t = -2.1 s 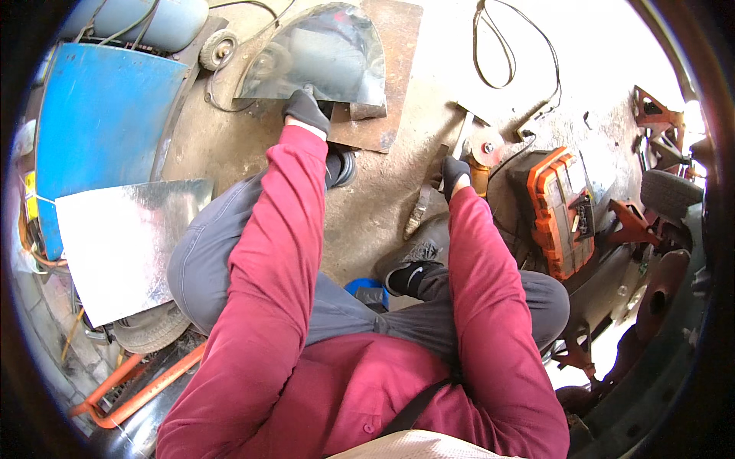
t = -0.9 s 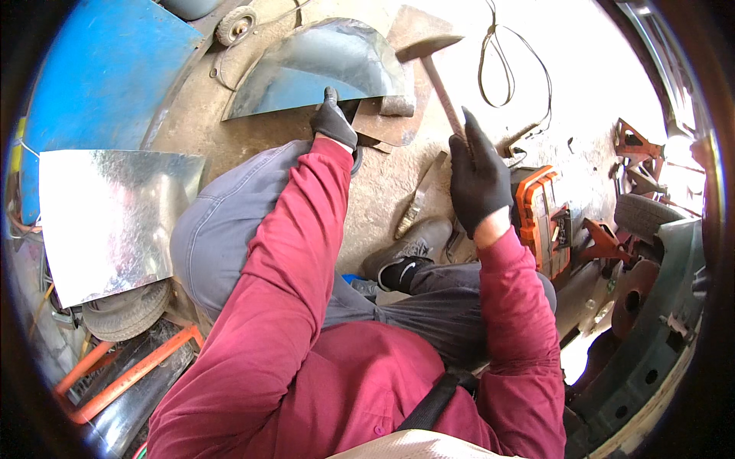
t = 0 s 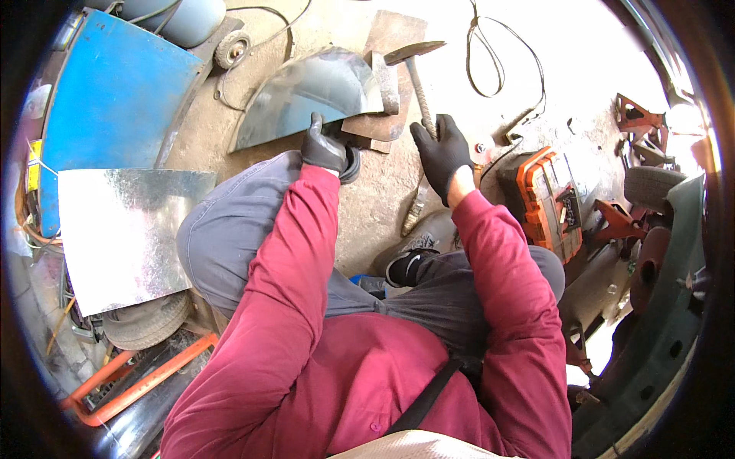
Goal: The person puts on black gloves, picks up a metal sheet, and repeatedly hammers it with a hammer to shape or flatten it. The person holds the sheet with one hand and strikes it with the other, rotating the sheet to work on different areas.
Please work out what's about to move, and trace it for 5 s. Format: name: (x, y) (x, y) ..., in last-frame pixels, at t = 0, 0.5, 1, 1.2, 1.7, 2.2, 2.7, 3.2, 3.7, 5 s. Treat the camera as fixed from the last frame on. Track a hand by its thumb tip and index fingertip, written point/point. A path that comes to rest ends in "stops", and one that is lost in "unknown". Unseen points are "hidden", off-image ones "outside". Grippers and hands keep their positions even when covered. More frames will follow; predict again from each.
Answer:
semicircular shiny metal sheet: (308, 96) (312, 103) (314, 97) (315, 98) (303, 119) (300, 136) (309, 146) (313, 150) (316, 154) (323, 140)
metal-handled hammer: (423, 103) (406, 70) (402, 78) (403, 87) (405, 97) (412, 96) (406, 98) (424, 102) (411, 113) (417, 93)
left hand: (312, 112)/(326, 106) (329, 116)/(325, 123) (285, 135)/(299, 83) (315, 128)/(319, 90) (313, 134)/(326, 103) (336, 158)/(338, 128) (317, 107)/(304, 91) (323, 111)/(296, 118) (327, 115)/(300, 120) (344, 101)/(314, 107)
right hand: (414, 125)/(429, 127) (394, 97)/(399, 91) (390, 104)/(396, 99) (393, 116)/(399, 111) (392, 123)/(394, 118) (390, 114)/(403, 124) (386, 113)/(391, 121) (435, 139)/(440, 108) (429, 148)/(424, 115) (440, 127)/(435, 98)

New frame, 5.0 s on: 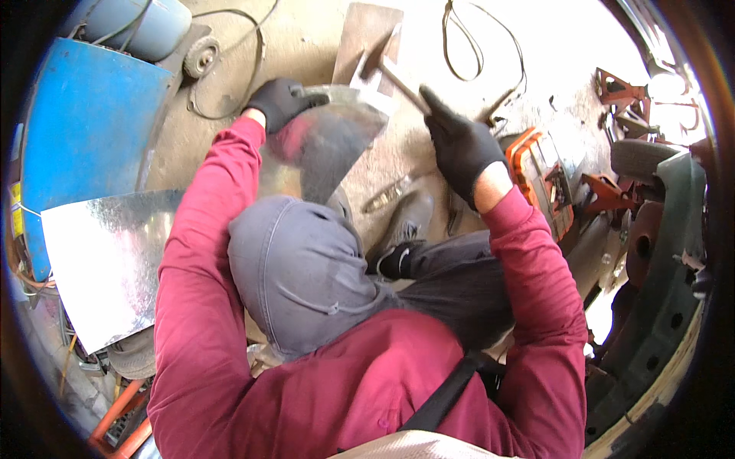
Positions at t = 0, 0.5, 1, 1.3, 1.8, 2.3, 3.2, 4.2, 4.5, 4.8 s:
semicircular shiny metal sheet: (308, 143) (314, 147) (309, 149) (304, 150) (308, 143) (315, 139) (326, 141) (338, 137) stops
metal-handled hammer: (405, 90) (411, 100) (395, 116) (398, 116) (407, 100) (421, 72) (425, 96) (431, 85) (411, 78) (401, 86)
left hand: (327, 102)/(296, 109) (331, 104)/(296, 112) (321, 104)/(304, 99) (271, 122)/(263, 126) (277, 104)/(257, 118) (282, 102)/(263, 113) (306, 94)/(276, 104) (329, 89)/(294, 93) (329, 91)/(297, 97) (324, 92)/(295, 92)
right hand: (431, 125)/(423, 94) (431, 134)/(425, 102) (418, 152)/(410, 117) (419, 149)/(414, 115) (434, 128)/(431, 92) (434, 112)/(432, 76) (446, 124)/(441, 93) (439, 119)/(437, 92) (412, 103)/(427, 104) (391, 110)/(408, 112)

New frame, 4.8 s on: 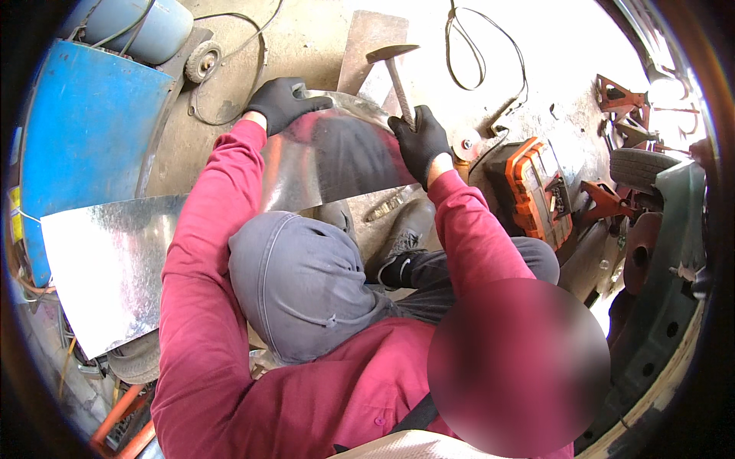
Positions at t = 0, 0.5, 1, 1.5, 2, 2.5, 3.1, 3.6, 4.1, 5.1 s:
semicircular shiny metal sheet: (333, 149) (328, 152) (332, 148) (329, 146) (339, 138) (343, 145) (347, 153) (333, 152) (338, 148) (353, 149)
metal-handled hammer: (401, 96) (423, 115) (425, 93) (409, 112) (436, 92) (428, 80) (421, 91) (407, 104) (432, 103) (427, 84)
left hand: (324, 103)/(295, 103) (296, 112)/(271, 115) (300, 101)/(271, 103) (303, 103)/(276, 103) (317, 97)/(288, 92) (331, 98)/(300, 89) (340, 108)/(310, 96) (291, 103)/(274, 77) (294, 106)/(267, 93) (316, 98)/(284, 84)
right hand: (392, 121)/(408, 123) (413, 137)/(429, 136) (441, 134)/(444, 101) (431, 136)/(428, 102) (442, 127)/(443, 94) (444, 114)/(443, 85) (414, 119)/(430, 114) (388, 122)/(404, 128) (428, 134)/(444, 123) (431, 119)/(428, 86)

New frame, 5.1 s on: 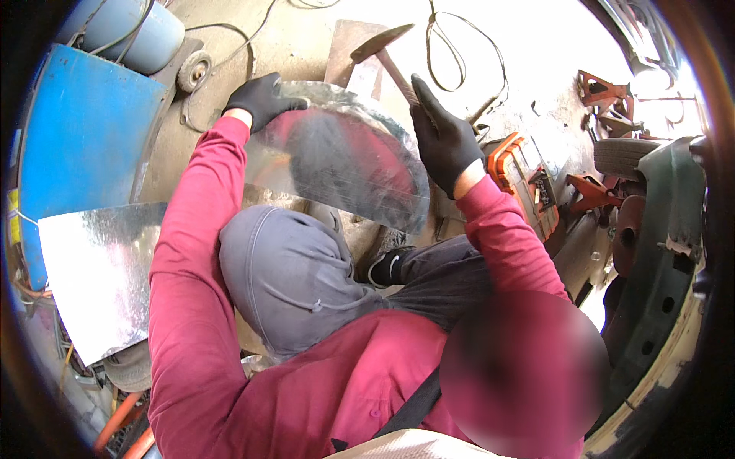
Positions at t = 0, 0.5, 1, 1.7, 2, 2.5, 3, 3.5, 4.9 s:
semicircular shiny metal sheet: (338, 151) (347, 160) (351, 161) (339, 161) (346, 161) (350, 162) (347, 164) (354, 164) (319, 172)
metal-handled hammer: (402, 85) (394, 91) (398, 110) (410, 114) (416, 98) (401, 86) (407, 98) (396, 89) (384, 93)
steel anvil block: (362, 79) (362, 79) (362, 79) (362, 79) (362, 79) (362, 79) (362, 79) (362, 79) (357, 96)
left hand: (302, 105)/(273, 93) (319, 107)/(290, 91) (329, 114)/(300, 98) (299, 101)/(274, 92) (299, 111)/(272, 120) (299, 108)/(271, 118) (294, 109)/(270, 119) (312, 106)/(284, 112) (280, 123)/(250, 129)
right hand: (407, 117)/(404, 87) (413, 110)/(407, 85) (404, 128)/(413, 110) (394, 117)/(412, 127) (409, 117)/(427, 112) (405, 116)/(406, 88) (413, 121)/(413, 96) (406, 102)/(403, 79) (360, 101)/(373, 103)

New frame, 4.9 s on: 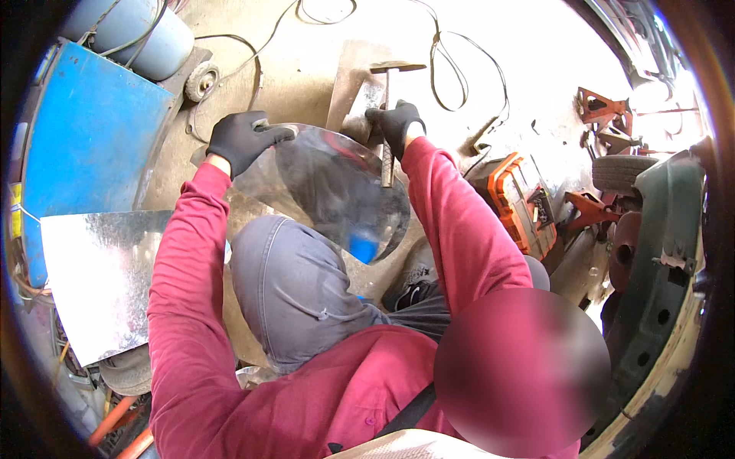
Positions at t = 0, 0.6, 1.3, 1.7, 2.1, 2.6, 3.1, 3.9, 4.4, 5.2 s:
semicircular shiny metal sheet: (325, 184) (345, 174) (343, 180) (342, 179) (340, 180) (344, 171) (330, 179) (320, 176) (268, 114) (238, 157)
metal-handled hammer: (390, 108) (409, 120) (414, 117) (389, 115) (394, 107) (412, 130) (401, 146) (389, 149) (356, 129) (375, 92)
rusty rectangular base plate: (359, 92) (359, 92) (359, 92) (359, 92) (359, 92) (359, 92) (359, 92) (359, 92) (359, 92) (349, 102)
steel anvil block: (365, 110) (359, 93) (359, 93) (359, 93) (359, 93) (359, 93) (359, 93) (359, 93) (359, 93) (357, 101)
left hand: (289, 133)/(259, 138) (321, 106)/(288, 113) (316, 103)/(284, 110) (317, 99)/(285, 105) (319, 98)/(286, 103) (302, 94)/(269, 104) (282, 134)/(260, 148) (275, 119)/(256, 112) (224, 122)/(233, 120) (200, 135)/(209, 151)
right hand: (367, 115)/(379, 117) (387, 129)/(407, 139) (400, 133)/(417, 136) (404, 128)/(403, 107) (403, 118)/(401, 100) (402, 145)/(419, 148) (389, 164)/(400, 164) (373, 168)/(382, 170) (333, 131)/(337, 130) (373, 114)/(378, 95)

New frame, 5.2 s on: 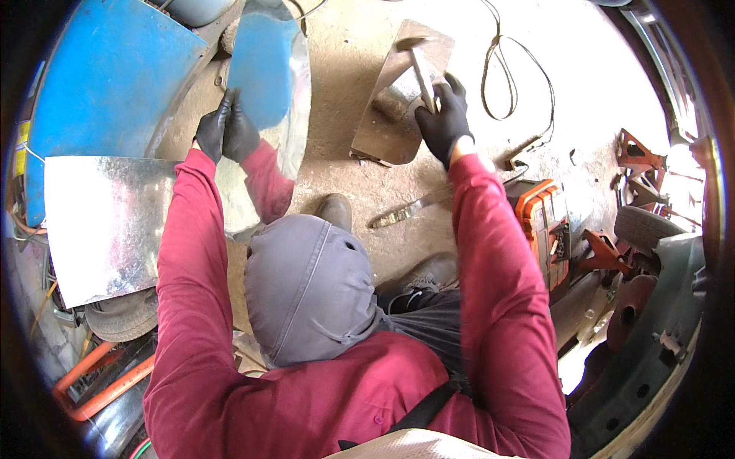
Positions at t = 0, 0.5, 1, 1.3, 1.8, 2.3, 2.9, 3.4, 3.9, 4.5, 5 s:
semicircular shiny metal sheet: (264, 124) (247, 136) (263, 147) (275, 151) (291, 147) (290, 143) (289, 140) (297, 126) (300, 124) (293, 116) (276, 78)
metal-handled hammer: (426, 87) (412, 138) (419, 147) (380, 85) (363, 94) (360, 88) (350, 89) (357, 95) (396, 80) (428, 121) (400, 188)
rusty rectangular base plate: (402, 95) (385, 95) (372, 93) stops
steel anvil block: (405, 92) (393, 90) (371, 86) (361, 84) (323, 101) (299, 100) stops
left hand: (227, 94)/(235, 112) (214, 110)/(222, 123) (226, 128)/(229, 125) (237, 136)/(243, 137) (257, 135)/(263, 145) (256, 127)/(261, 133) (258, 127)/(257, 134) (265, 114)/(263, 130) (260, 100)/(259, 125) (241, 92)/(248, 123) (206, 77)/(216, 107)
right hand: (419, 109)/(429, 91) (393, 120)/(397, 119) (390, 141)/(406, 134) (370, 94)/(376, 66) (343, 114)/(354, 89) (363, 118)/(363, 89) (360, 112)/(358, 81) (363, 120)/(365, 90) (381, 111)/(385, 73) (419, 146)/(427, 129) (398, 210)/(401, 195)

